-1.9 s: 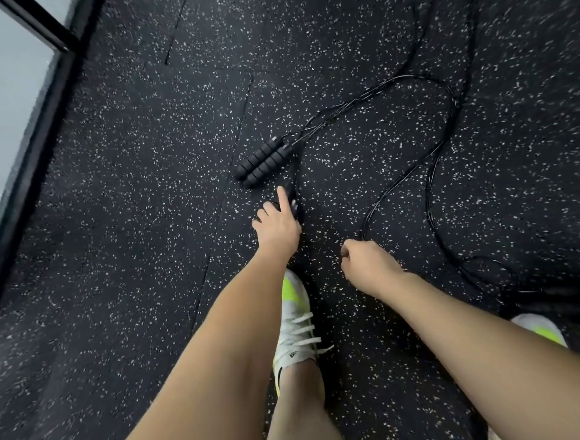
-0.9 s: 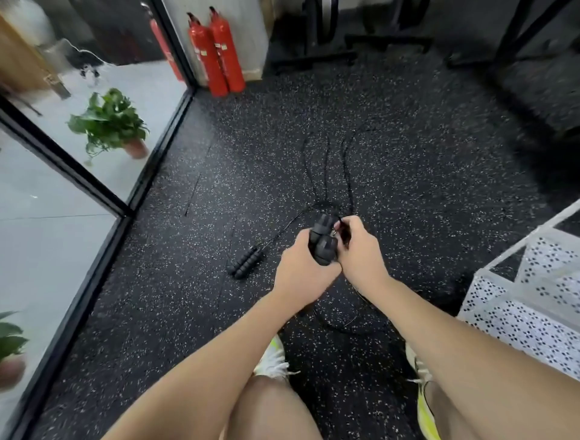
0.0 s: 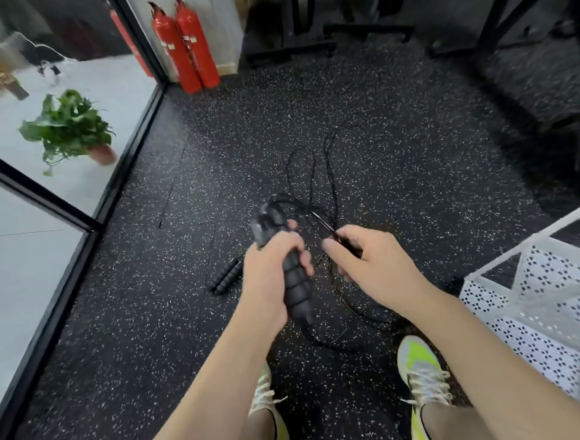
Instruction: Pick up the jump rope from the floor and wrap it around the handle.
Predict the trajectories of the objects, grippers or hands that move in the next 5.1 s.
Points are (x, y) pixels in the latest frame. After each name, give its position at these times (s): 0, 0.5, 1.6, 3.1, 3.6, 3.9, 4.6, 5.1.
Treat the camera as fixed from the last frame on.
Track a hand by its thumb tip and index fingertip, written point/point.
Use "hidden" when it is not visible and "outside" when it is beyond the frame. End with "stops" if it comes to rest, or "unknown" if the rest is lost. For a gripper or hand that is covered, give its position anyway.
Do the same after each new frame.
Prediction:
black jump rope with foam handles: (288, 268) (313, 272) (306, 269) (309, 279) (321, 308) (321, 310) (275, 244) (260, 238)
left hand: (305, 243)/(299, 229) (335, 262)/(333, 254) (326, 254)/(328, 249) (330, 269)/(354, 252) (346, 316)/(362, 299) (349, 310)/(362, 297) (288, 215)/(285, 199) (264, 213)/(255, 197)
right hand: (328, 241)/(335, 260) (356, 179)/(343, 196) (365, 189)/(328, 209) (357, 219)/(362, 197) (329, 234)/(356, 258) (324, 235)/(356, 258) (313, 244)/(307, 224) (317, 267)/(292, 250)

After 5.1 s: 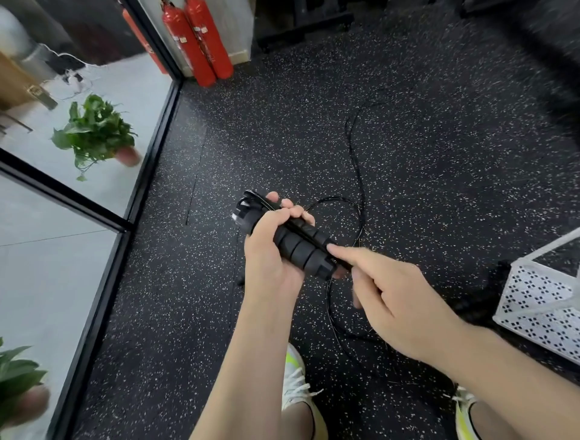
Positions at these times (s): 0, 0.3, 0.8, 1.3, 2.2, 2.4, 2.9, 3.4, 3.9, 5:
black jump rope with foam handles: (292, 238) (343, 242) (367, 252) (377, 281) (361, 243) (356, 241) (363, 266) (389, 292) (377, 245) (368, 273)
left hand: (294, 210)/(283, 193) (362, 228)/(344, 205) (397, 263)/(352, 192) (363, 284)/(358, 266) (369, 273)/(355, 259) (359, 262)/(344, 253) (339, 274)/(341, 259) (368, 297)/(378, 280) (369, 267)/(363, 248) (352, 277)/(353, 260)
right hand: (357, 267)/(328, 249) (382, 209)/(345, 250) (402, 208)/(404, 247) (373, 238)/(407, 274) (400, 225)/(387, 246) (387, 242)/(379, 259) (388, 275)/(390, 268) (410, 268)/(408, 259) (404, 243)/(395, 253) (382, 279)/(379, 268)

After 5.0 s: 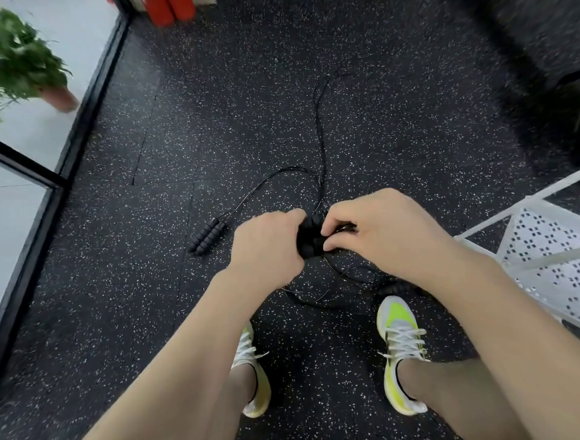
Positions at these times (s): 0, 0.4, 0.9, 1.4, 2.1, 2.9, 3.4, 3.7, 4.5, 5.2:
black jump rope with foam handles: (312, 238) (338, 256) (331, 213) (300, 200) (344, 256) (332, 196) (320, 197) (316, 195) (350, 245) (352, 194)
left hand: (297, 242)/(300, 225) (314, 257)/(318, 244) (321, 230)/(325, 204) (292, 219)/(282, 210) (323, 263)/(322, 241) (340, 225)/(311, 189) (323, 229)/(299, 201) (321, 220)/(300, 183) (329, 271)/(341, 223) (336, 243)/(331, 187)
right hand: (323, 242)/(321, 232) (350, 217)/(348, 213) (351, 217)/(335, 218) (312, 233)/(328, 251) (339, 246)/(342, 229) (343, 214)/(339, 227) (310, 212)/(323, 238) (325, 210)/(345, 239) (354, 221)/(356, 213) (366, 201)/(357, 207)

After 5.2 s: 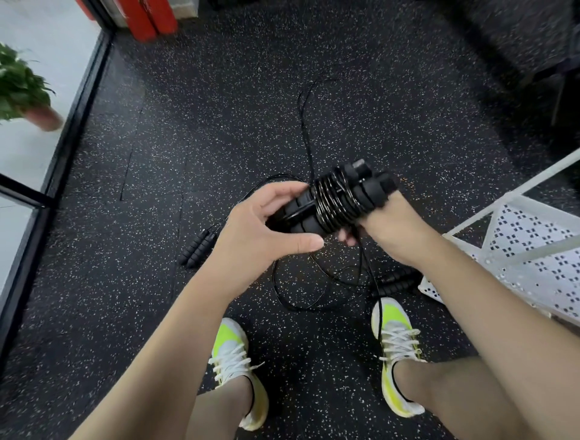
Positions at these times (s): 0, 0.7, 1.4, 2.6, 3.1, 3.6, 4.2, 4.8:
black jump rope with foam handles: (328, 203) (287, 182) (321, 243) (303, 180) (300, 193) (318, 243) (343, 262) (326, 183)
left hand: (314, 253)/(307, 197) (296, 211)/(269, 182) (307, 269)/(312, 221) (303, 215)/(277, 179) (288, 224)/(277, 178) (297, 260)/(304, 222) (298, 276)/(314, 234) (303, 223)/(291, 183)
right hand: (343, 208)/(334, 216) (308, 221)/(306, 237) (329, 232)/(331, 225) (302, 223)/(297, 235) (296, 234)/(307, 247) (317, 234)/(311, 229) (337, 223)/(329, 219) (316, 213)/(313, 231)

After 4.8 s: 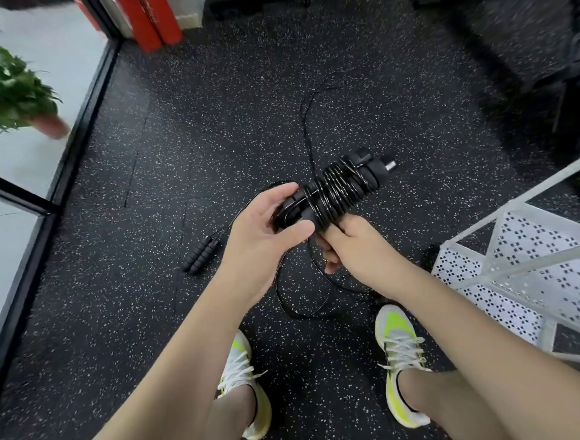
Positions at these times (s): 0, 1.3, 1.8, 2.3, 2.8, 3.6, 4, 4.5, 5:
black jump rope with foam handles: (331, 193) (297, 187) (323, 190) (319, 193) (322, 196) (319, 203) (319, 200) (319, 200) (324, 200)
left hand: (308, 233)/(296, 193) (304, 217)/(280, 189) (309, 227)/(294, 185) (305, 230)/(295, 188) (313, 235)/(304, 196) (322, 234)/(300, 207) (313, 227)/(300, 203) (310, 225)/(300, 208) (313, 220)/(309, 207)
right hand: (321, 222)/(318, 240) (323, 233)/(306, 229) (340, 223)/(325, 220) (328, 224)/(318, 208) (326, 221)/(323, 215) (322, 224)/(325, 222) (321, 224)/(327, 225) (313, 234)/(323, 220) (312, 227)/(331, 222)

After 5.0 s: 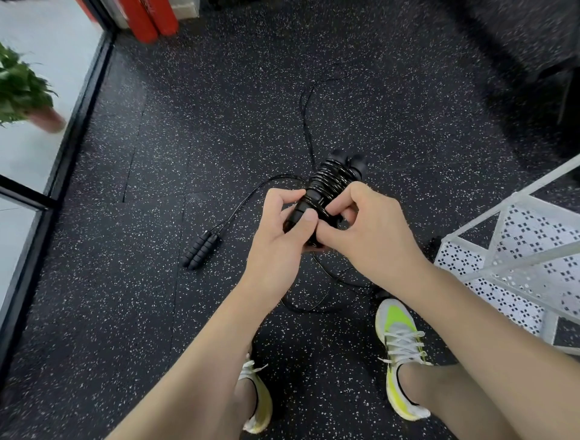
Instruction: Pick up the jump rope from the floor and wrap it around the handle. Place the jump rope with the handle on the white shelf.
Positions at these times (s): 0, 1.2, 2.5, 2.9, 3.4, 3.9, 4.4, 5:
black jump rope with foam handles: (324, 192) (366, 185) outside outside outside outside outside outside
left hand: (312, 213)/(309, 199) (351, 215)/(328, 171) outside outside outside outside outside (535, 346)/(543, 317)
right hand: (312, 221)/(331, 215) (368, 196)/(375, 193) outside outside outside outside outside (567, 345)/(553, 347)

